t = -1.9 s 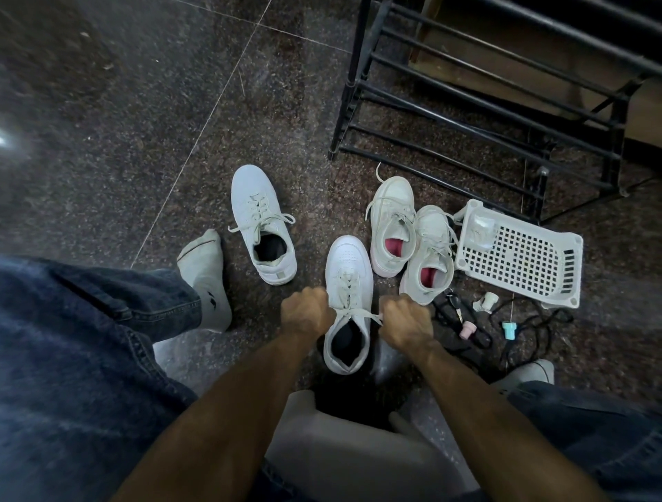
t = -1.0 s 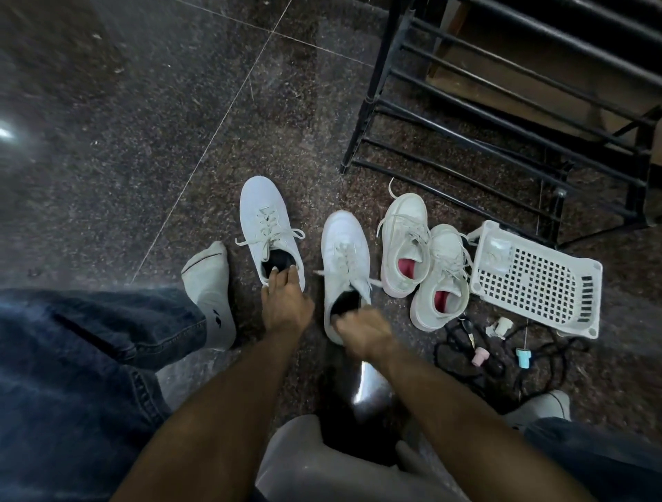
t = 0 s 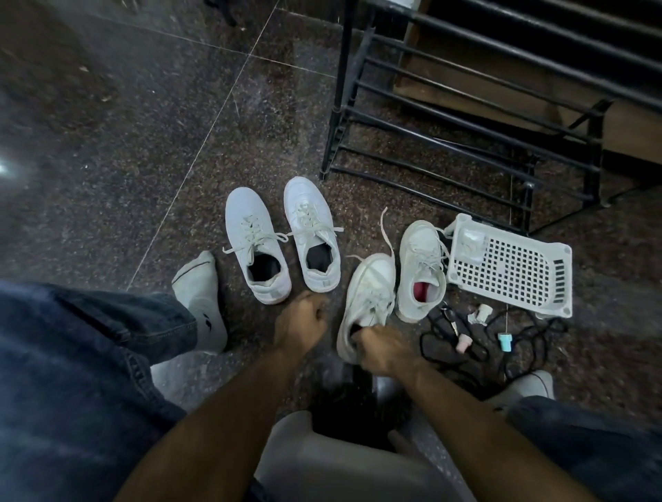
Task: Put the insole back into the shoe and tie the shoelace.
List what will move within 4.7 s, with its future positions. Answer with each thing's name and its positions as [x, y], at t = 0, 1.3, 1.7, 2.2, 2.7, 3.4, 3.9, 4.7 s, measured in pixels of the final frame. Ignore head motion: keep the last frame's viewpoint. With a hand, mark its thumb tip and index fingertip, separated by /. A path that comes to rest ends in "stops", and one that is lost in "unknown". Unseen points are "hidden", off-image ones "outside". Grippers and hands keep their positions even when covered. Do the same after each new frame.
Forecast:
cream sneaker with pink insole: [367, 304] [357, 348] stops
left hand: [320, 308]/[324, 302] [367, 355]/[373, 344] [382, 347]/[387, 346] [383, 342]/[385, 349] [341, 300]/[349, 308] [347, 345]/[348, 334] [362, 356]/[366, 355] [365, 360]/[364, 347]
right hand: [363, 354]/[357, 347] [377, 351]/[377, 349] [383, 358]/[377, 351] [372, 356]/[380, 353] [415, 330]/[416, 340] [377, 360]/[372, 345] [372, 362]/[368, 352] [373, 360]/[367, 353]

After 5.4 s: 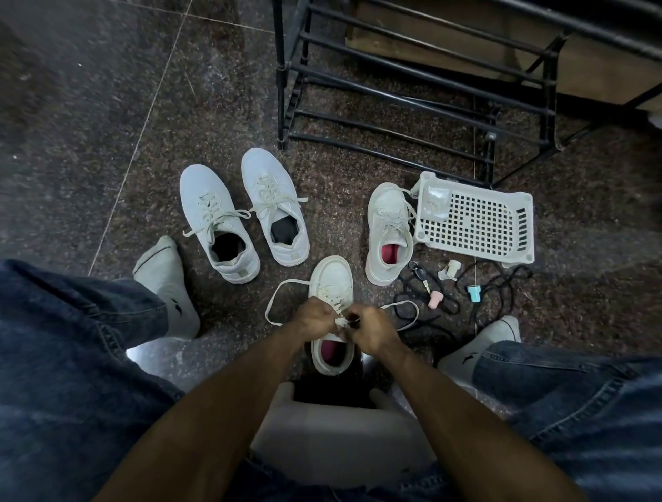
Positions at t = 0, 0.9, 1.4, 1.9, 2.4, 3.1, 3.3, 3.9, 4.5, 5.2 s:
left hand: [332, 333]/[337, 328] [326, 305]/[329, 305] [305, 312]/[305, 316] [324, 308]/[322, 289] [352, 310]/[357, 321] [343, 305]/[346, 310] [344, 305]/[346, 309] [326, 328]/[331, 323] stops
right hand: [338, 333]/[342, 322] [349, 324]/[347, 325] [386, 322]/[382, 325] [377, 283]/[378, 290] [364, 274]/[359, 263] [356, 343]/[336, 332] [326, 332]/[334, 338] [342, 326]/[341, 331] [336, 325]/[333, 323] [342, 329]/[335, 328]

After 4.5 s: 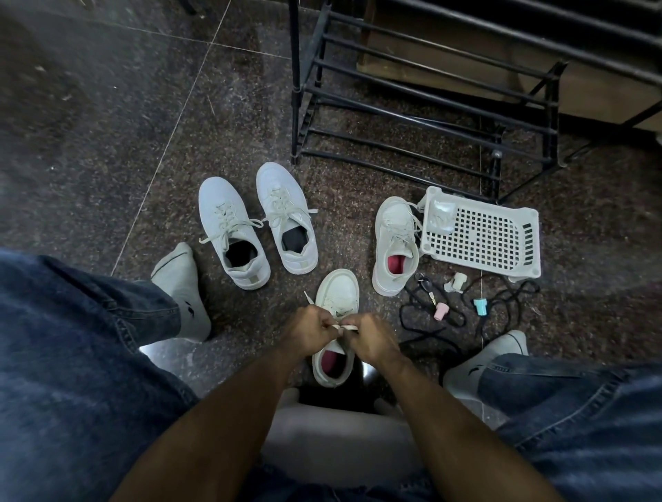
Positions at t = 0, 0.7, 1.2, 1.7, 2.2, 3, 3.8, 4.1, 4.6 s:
cream sneaker with pink insole: [335, 326] [335, 327] [335, 327] [334, 328] [343, 299] [337, 224] stops
cream sneaker with pink insole: [395, 246] [395, 246] [395, 246] [395, 246] [395, 246] [388, 253] [351, 328] stops
left hand: [336, 330]/[336, 330] [335, 332]/[336, 328] [324, 334]/[312, 338] [340, 347]/[330, 347] [338, 310]/[329, 307] [304, 282]/[307, 260] [346, 342]/[351, 331] [350, 341]/[352, 342] [352, 325]/[350, 317]
right hand: [341, 331]/[339, 329] [348, 335]/[340, 334] [374, 330]/[367, 327] [339, 345]/[356, 347] [359, 307]/[367, 310] [382, 298]/[383, 273] [354, 338]/[367, 326] [356, 342]/[352, 328] [361, 337]/[365, 340]

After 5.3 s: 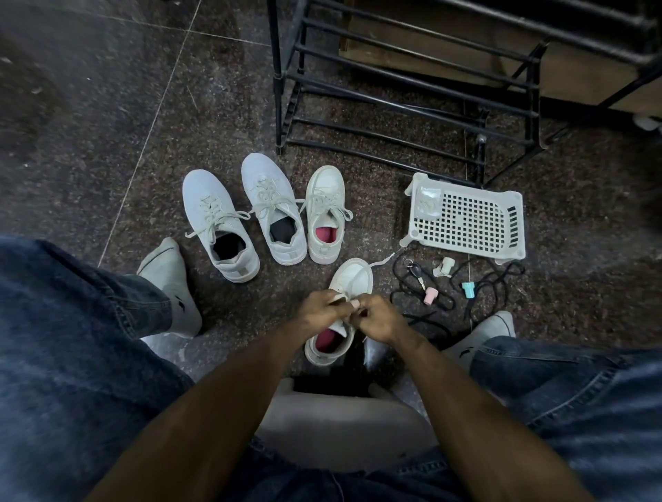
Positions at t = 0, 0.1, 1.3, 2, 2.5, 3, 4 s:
left hand: [355, 305]/[351, 310] [353, 305]/[351, 312] [348, 321]/[344, 320] [336, 311]/[328, 318] [333, 321]/[333, 320] [330, 322]/[327, 324] [336, 310]/[326, 318]
right hand: [349, 321]/[347, 323] [345, 318]/[344, 321] [353, 330]/[348, 327] [340, 309]/[350, 325] [352, 316]/[346, 321] [355, 322]/[350, 324] [352, 316]/[353, 325]

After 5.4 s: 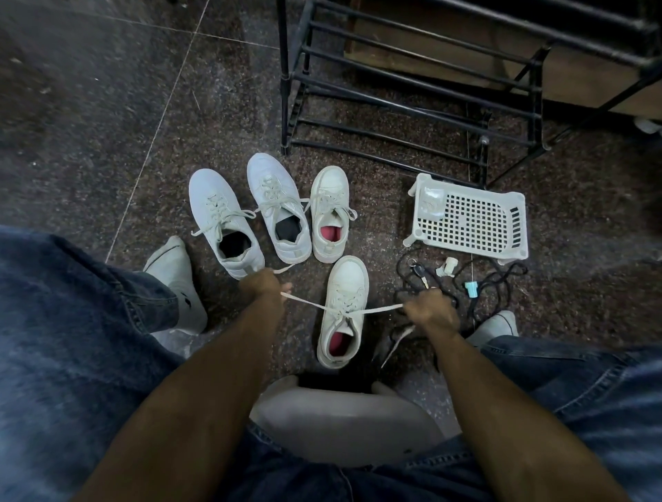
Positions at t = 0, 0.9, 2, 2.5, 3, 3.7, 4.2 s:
left hand: [268, 273]/[276, 273] [315, 315]/[312, 318] [329, 292]/[323, 265] [359, 304]/[361, 314] [349, 301]/[355, 305] [351, 305]/[354, 302] [347, 304]/[347, 310]
right hand: [405, 298]/[415, 305] [378, 325]/[386, 328] [396, 288]/[397, 293] [377, 273]/[371, 259] [366, 314]/[362, 304] [363, 332]/[338, 312] [344, 318]/[346, 328]

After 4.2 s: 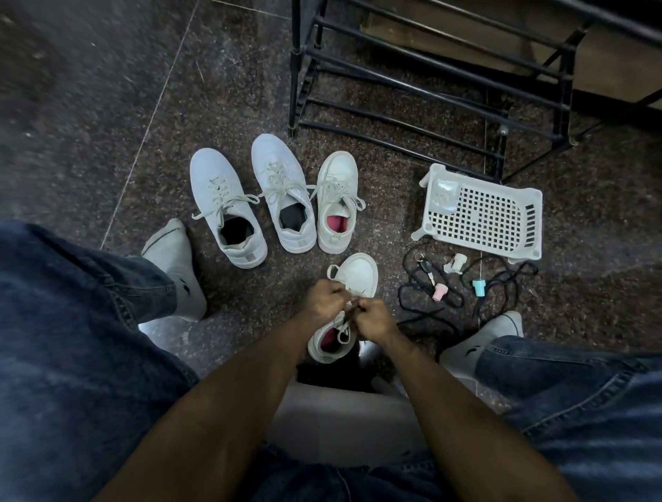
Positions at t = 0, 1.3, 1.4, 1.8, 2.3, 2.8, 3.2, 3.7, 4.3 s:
cream sneaker with pink insole: [337, 202] [337, 202] [337, 202] [337, 202] [337, 202] [337, 202] [337, 202] [337, 215] [354, 230]
cream sneaker with pink insole: [343, 307] [344, 312] [343, 312] [342, 313] [340, 311] [341, 305] [358, 279] [377, 250] [411, 242]
left hand: [350, 298]/[349, 304] [336, 305]/[339, 300] [333, 304]/[338, 306] [341, 313]/[337, 311] [325, 308]/[321, 318] [316, 298]/[321, 303] [328, 256]/[335, 253] [332, 257]/[334, 237] [370, 218]/[369, 203]
right hand: [346, 311]/[348, 322] [350, 319]/[349, 324] [351, 320]/[350, 323] [349, 316]/[342, 322] [373, 319]/[363, 312] [350, 313]/[349, 299] [338, 324]/[346, 310] [367, 291]/[368, 282] [408, 231]/[407, 231]

